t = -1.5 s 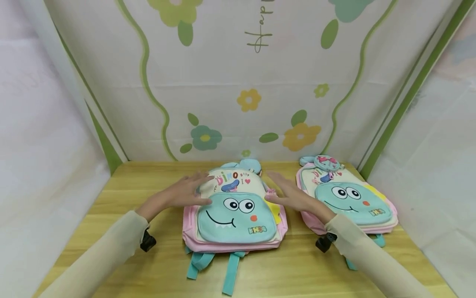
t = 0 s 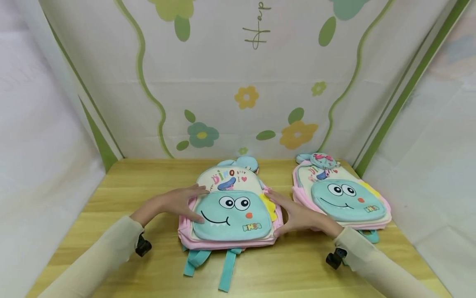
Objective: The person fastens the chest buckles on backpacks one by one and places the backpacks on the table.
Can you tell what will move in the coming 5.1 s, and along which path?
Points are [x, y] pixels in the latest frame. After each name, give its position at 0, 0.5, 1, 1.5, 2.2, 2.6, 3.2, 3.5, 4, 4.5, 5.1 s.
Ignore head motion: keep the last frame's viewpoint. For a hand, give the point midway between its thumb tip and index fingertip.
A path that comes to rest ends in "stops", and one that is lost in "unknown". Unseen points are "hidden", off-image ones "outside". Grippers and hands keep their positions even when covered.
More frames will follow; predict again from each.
pink and teal dinosaur backpack: [231, 208] [228, 207] [217, 205] [210, 204] [210, 204] [209, 202] [212, 195] [215, 192] [214, 191] [213, 190] [216, 187]
right hand: [270, 214] [268, 216] [258, 213] [254, 207] [253, 209] [250, 198] [238, 176] [233, 169] [231, 169] [224, 166] [218, 161]

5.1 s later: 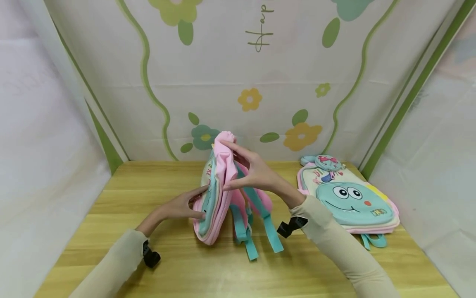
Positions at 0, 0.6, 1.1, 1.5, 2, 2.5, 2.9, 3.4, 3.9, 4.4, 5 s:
pink and teal dinosaur backpack: [219, 190] [212, 189] [210, 189] [204, 189] [201, 188] [195, 189] [192, 188] [190, 187] [186, 187] [182, 186] [172, 184]
left hand: [206, 201] [201, 202] [193, 181] [184, 156] [192, 159] [182, 165] [177, 163] [173, 163] [167, 164] [159, 166] [143, 168]
right hand: [221, 164] [206, 166] [203, 168] [195, 169] [194, 168] [193, 177] [194, 183] [208, 186] [212, 196] [208, 206] [194, 209]

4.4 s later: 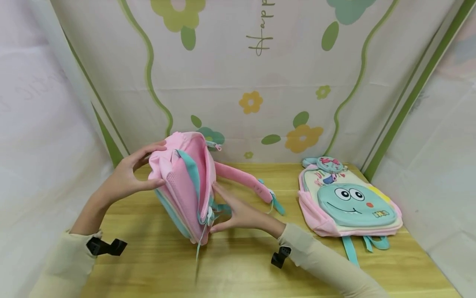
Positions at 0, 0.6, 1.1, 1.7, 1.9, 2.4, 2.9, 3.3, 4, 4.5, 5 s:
pink and teal dinosaur backpack: [184, 186] [175, 185] [170, 186] [171, 190] [177, 193] [184, 195] [188, 199] [195, 200] [205, 200] [207, 201] [212, 201]
left hand: [162, 167] [147, 169] [137, 173] [131, 183] [135, 186] [140, 192] [143, 203] [151, 207] [165, 215] [168, 216] [173, 219]
right hand: [209, 206] [197, 210] [193, 213] [191, 214] [195, 214] [197, 217] [199, 222] [207, 221] [224, 218] [241, 217] [234, 220]

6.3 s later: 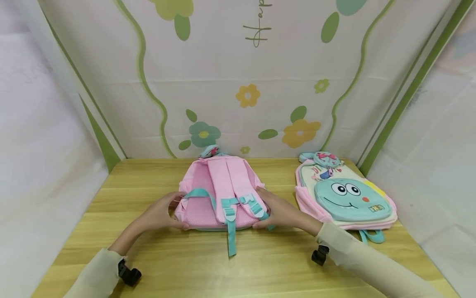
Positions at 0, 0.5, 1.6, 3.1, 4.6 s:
left hand: [185, 211] [187, 199] [240, 204] [228, 212] [232, 208]

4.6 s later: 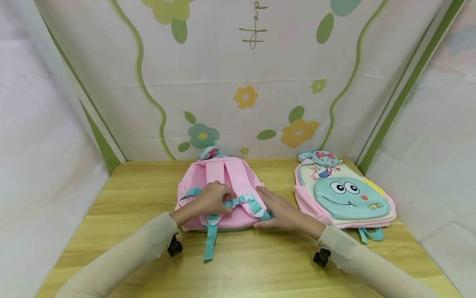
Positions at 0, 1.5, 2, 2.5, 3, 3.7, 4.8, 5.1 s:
left hand: [232, 208] [215, 204] [215, 203] stops
right hand: [255, 208] [255, 207] [255, 207] [252, 208] [250, 207] [237, 206] [237, 204] [238, 202]

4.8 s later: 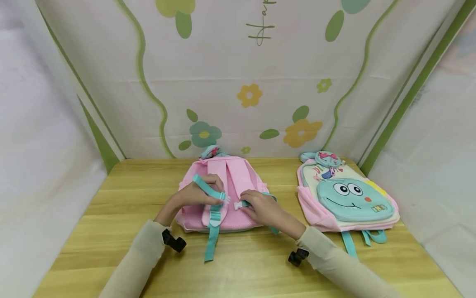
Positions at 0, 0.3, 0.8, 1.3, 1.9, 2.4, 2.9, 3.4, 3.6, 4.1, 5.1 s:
right hand: [240, 205] [242, 203] [238, 195] [240, 192] [239, 195] stops

